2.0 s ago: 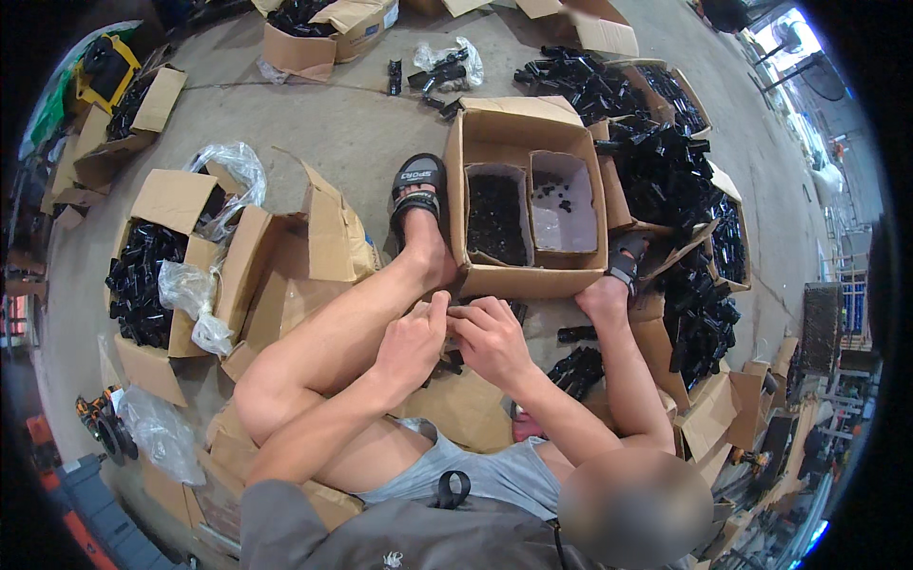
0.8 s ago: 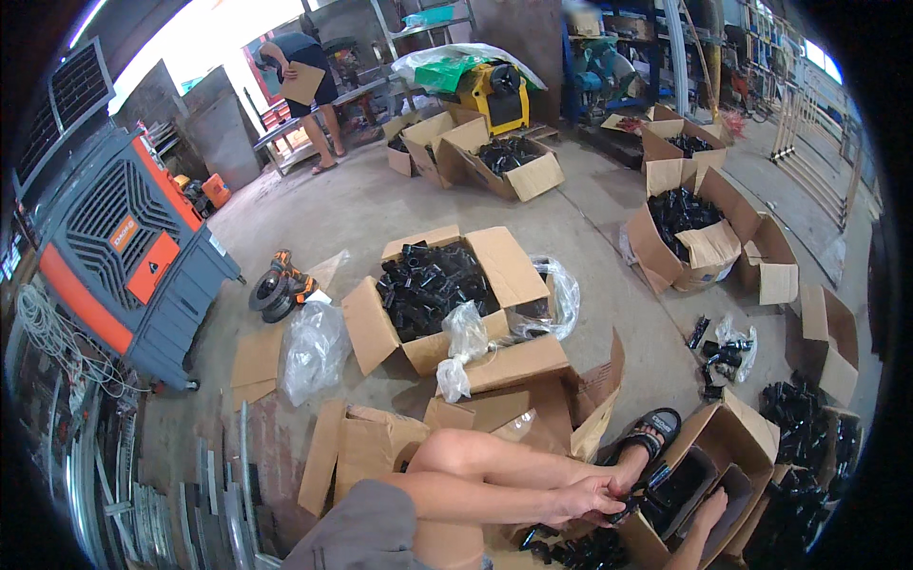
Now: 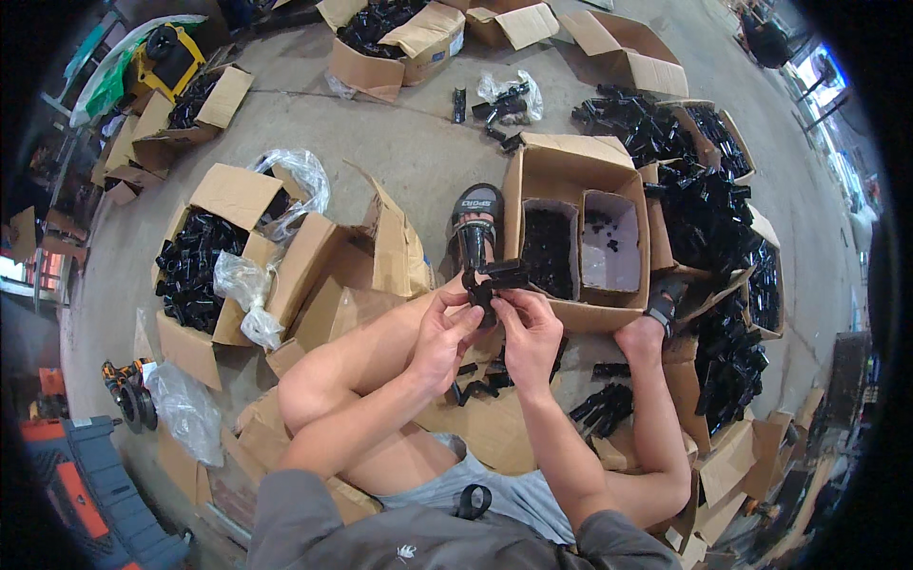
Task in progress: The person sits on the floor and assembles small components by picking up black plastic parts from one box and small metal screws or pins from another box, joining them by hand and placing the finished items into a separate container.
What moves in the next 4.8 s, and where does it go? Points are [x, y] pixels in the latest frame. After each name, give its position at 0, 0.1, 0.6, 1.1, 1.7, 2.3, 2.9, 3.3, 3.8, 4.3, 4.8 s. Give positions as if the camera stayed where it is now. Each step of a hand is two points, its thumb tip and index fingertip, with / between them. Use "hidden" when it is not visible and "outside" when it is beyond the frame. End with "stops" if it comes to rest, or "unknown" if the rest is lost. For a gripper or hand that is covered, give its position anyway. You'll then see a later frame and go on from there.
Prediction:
black pipe joint assembly: [484, 276] [481, 278] [485, 278] [477, 280] [489, 294] [494, 293] [552, 329] [560, 356] [551, 357] hidden hidden
left hand: [477, 310]/[470, 296] [476, 310]/[467, 297] [479, 316]/[466, 300] [469, 318]/[455, 303] [470, 324]/[457, 302] [466, 321]/[465, 301] [533, 359]/[527, 338] [541, 389]/[530, 375] [526, 390]/[518, 372] [495, 382]/[492, 373] [473, 381]/[477, 358]
right hand: [499, 301]/[501, 293] [496, 302]/[498, 294] [496, 306]/[496, 299] [490, 310]/[496, 307] [498, 322]/[502, 318] [505, 327]/[507, 323] [556, 364]/[558, 357] [560, 382]/[557, 382] [580, 332]/[572, 329] [637, 260]/[625, 263] [534, 381]/[538, 370]

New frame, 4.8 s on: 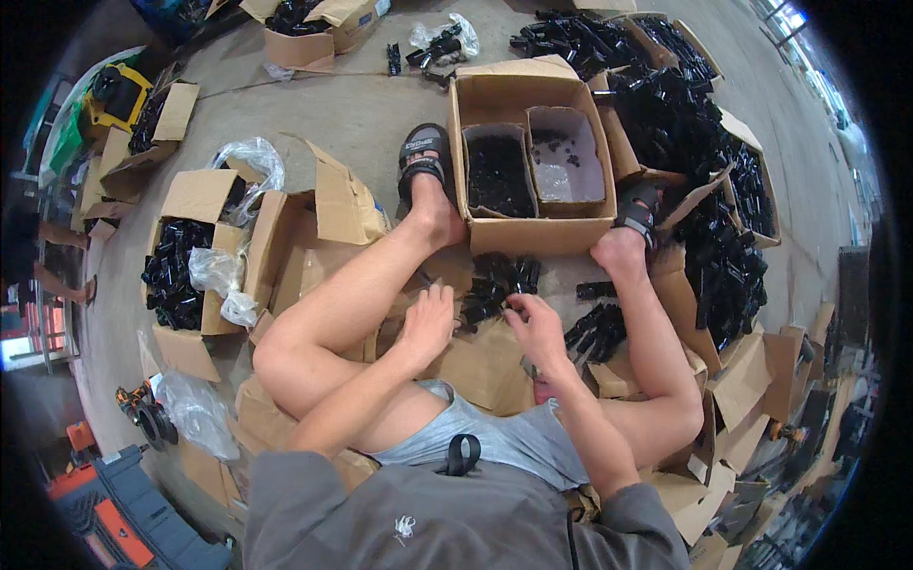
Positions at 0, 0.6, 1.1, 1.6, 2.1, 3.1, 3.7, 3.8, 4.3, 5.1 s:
black pipe joint clamp: hidden [474, 309] [501, 295] [485, 297] [475, 288] [437, 234] [448, 226] [446, 229] [430, 239] [460, 240]
black pipe joint half: hidden [518, 283] [537, 294] [516, 288] [505, 276] [451, 204] [458, 197] [457, 202] [451, 214] hidden
left hand: [451, 322]/[450, 298] [467, 313]/[474, 304] [486, 301]/[507, 293] [482, 309]/[500, 300] [466, 303]/[484, 290] [414, 248]/[428, 234] [381, 273]/[389, 263] [380, 276]/[388, 266] [438, 253]/[450, 234] [469, 260]/[475, 245]
right hand: [512, 312]/[514, 300] [520, 293]/[517, 272] [512, 297]/[516, 285] [493, 299]/[497, 286] [489, 284]/[488, 245] [514, 179]/[517, 181] [509, 185]/[513, 176] [507, 202]/[506, 190] [482, 237]/[483, 228] [482, 242]/[481, 237]

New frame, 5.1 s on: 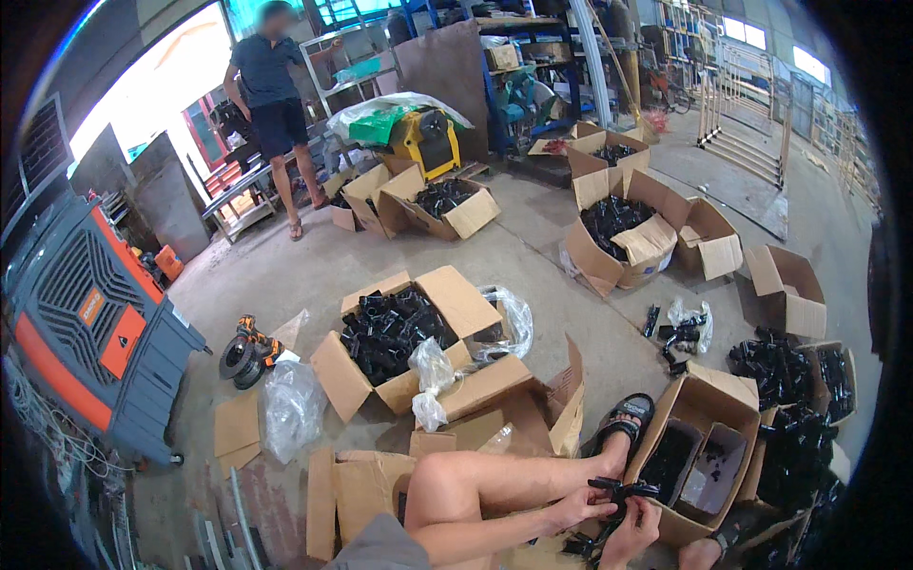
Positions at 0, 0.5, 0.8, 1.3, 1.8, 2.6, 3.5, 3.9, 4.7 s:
left hand: [614, 509]/[623, 502] [609, 509]/[611, 496] [621, 509]/[627, 508] [550, 460]/[557, 456] [578, 463]/[583, 459] [620, 486]/[624, 481] [621, 480]/[623, 474] [618, 483]/[620, 477] [600, 510]/[601, 501]
right hand: [637, 503]/[640, 500] [621, 504]/[624, 499] [632, 512]/[634, 504] [701, 488]/[706, 486] [691, 485]/[692, 483] [628, 501]/[631, 498] [618, 501]/[623, 498] [618, 505]/[624, 502] [614, 509]/[618, 509]

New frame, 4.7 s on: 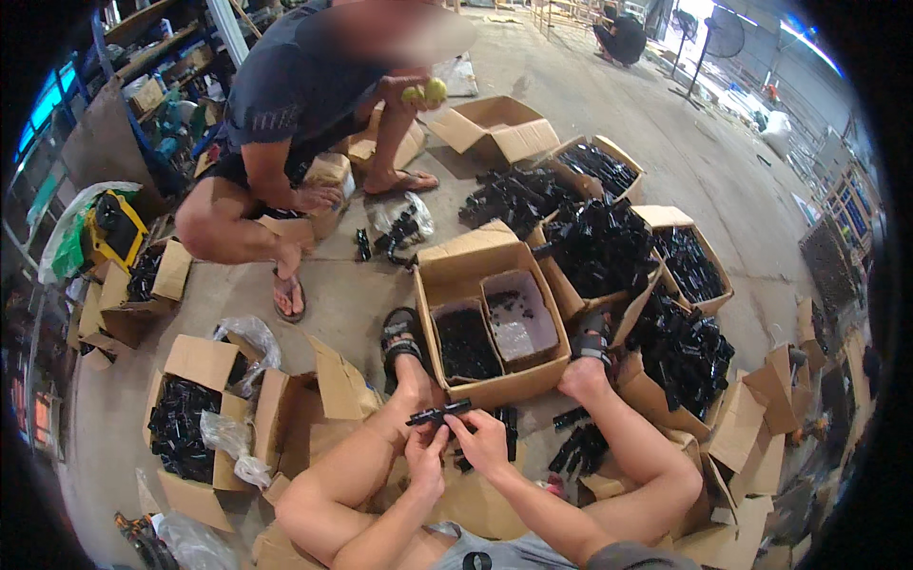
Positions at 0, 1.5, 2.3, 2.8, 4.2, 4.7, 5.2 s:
black pipe joint clamp: [438, 415] [445, 413] [469, 419] [432, 419] [465, 435] [462, 436] [449, 428]
left hand: [445, 428]/[438, 422] [452, 428]/[445, 421] [464, 432]/[460, 421] [445, 424]/[434, 403] [456, 433]/[458, 412] [462, 438]/[461, 416] [452, 427]/[449, 412]
right hand: [452, 421]/[456, 416] [460, 418]/[462, 414] [479, 416]/[482, 401] [517, 441]/[530, 430] [478, 462]/[478, 428] [478, 462]/[476, 430] [507, 400]/[514, 373]

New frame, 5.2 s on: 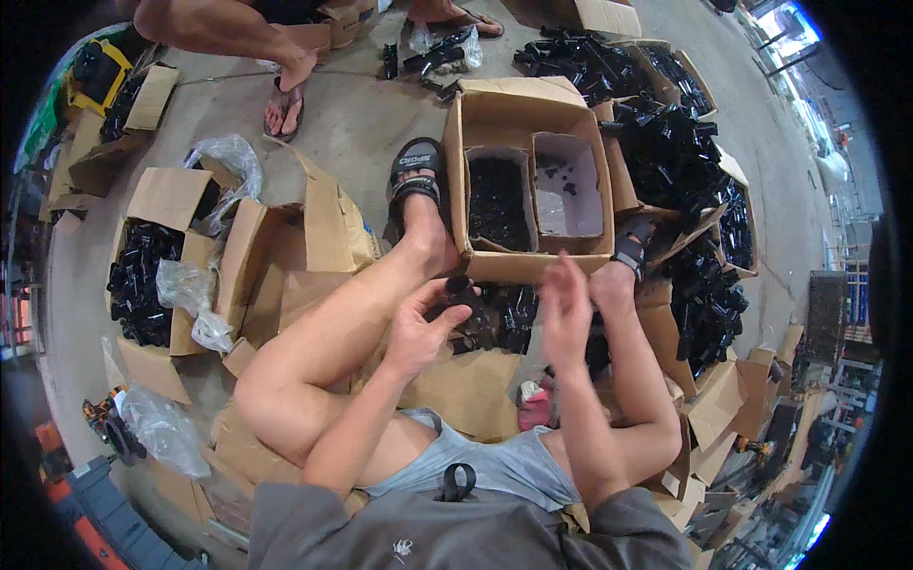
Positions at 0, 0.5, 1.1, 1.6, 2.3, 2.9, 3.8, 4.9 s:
black pipe joint clamp: [465, 308] [446, 294] [448, 292] [464, 309] [460, 309] [465, 316] [456, 296] [475, 307]
left hand: [470, 308]/[468, 285] [460, 306]/[458, 282] [441, 284]/[444, 264] [455, 296]/[459, 277] [465, 308]/[451, 289] [454, 300]/[471, 307] [451, 302]/[449, 300] [467, 306]/[460, 301]
right hand: [539, 288]/[556, 258] [506, 205]/[506, 208] [495, 264]/[500, 265] [481, 304]/[490, 301] [460, 317]/[472, 303] [544, 225]/[545, 225] [546, 181]/[545, 177] [488, 317]/[493, 306]

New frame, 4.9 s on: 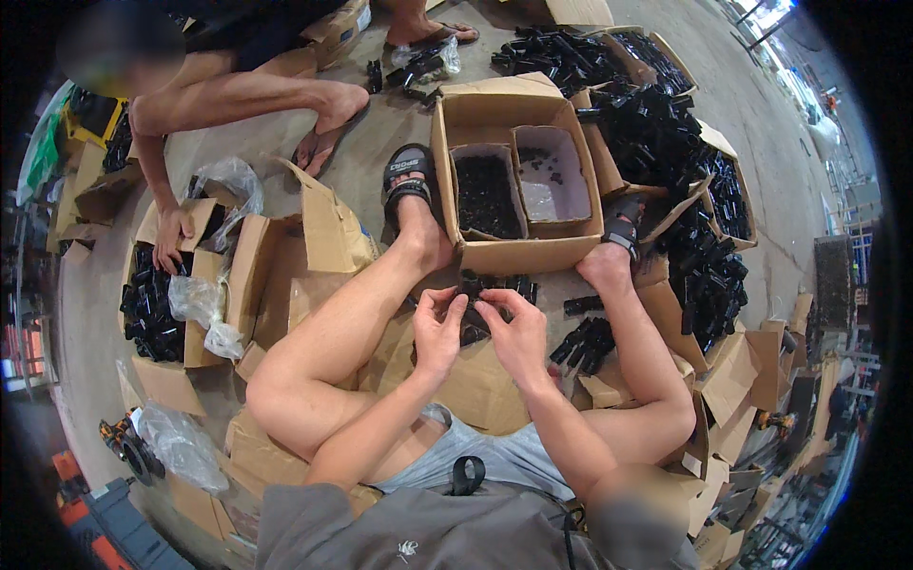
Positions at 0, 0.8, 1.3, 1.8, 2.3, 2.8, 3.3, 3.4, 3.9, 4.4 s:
black pipe joint clamp: [471, 296] [460, 291] [453, 292] [458, 289] [452, 291] [447, 289] [457, 299] [463, 298] [490, 299] [485, 294]
left hand: [463, 297]/[456, 293] [458, 295]/[449, 292] [449, 295]/[442, 292] [448, 296]/[442, 294] [451, 295]/[444, 293] [448, 293]/[442, 291] [446, 287]/[441, 285] [452, 292]/[446, 282] [483, 329]/[493, 321] [485, 327]/[488, 315]
right hand: [483, 304]/[487, 294] [474, 303]/[479, 293] [467, 303]/[472, 293] [471, 296]/[478, 291] [464, 302]/[471, 296] [462, 300]/[469, 295] [470, 306]/[476, 292] [479, 299]/[485, 284] [514, 298]/[516, 276] [509, 298]/[513, 273]

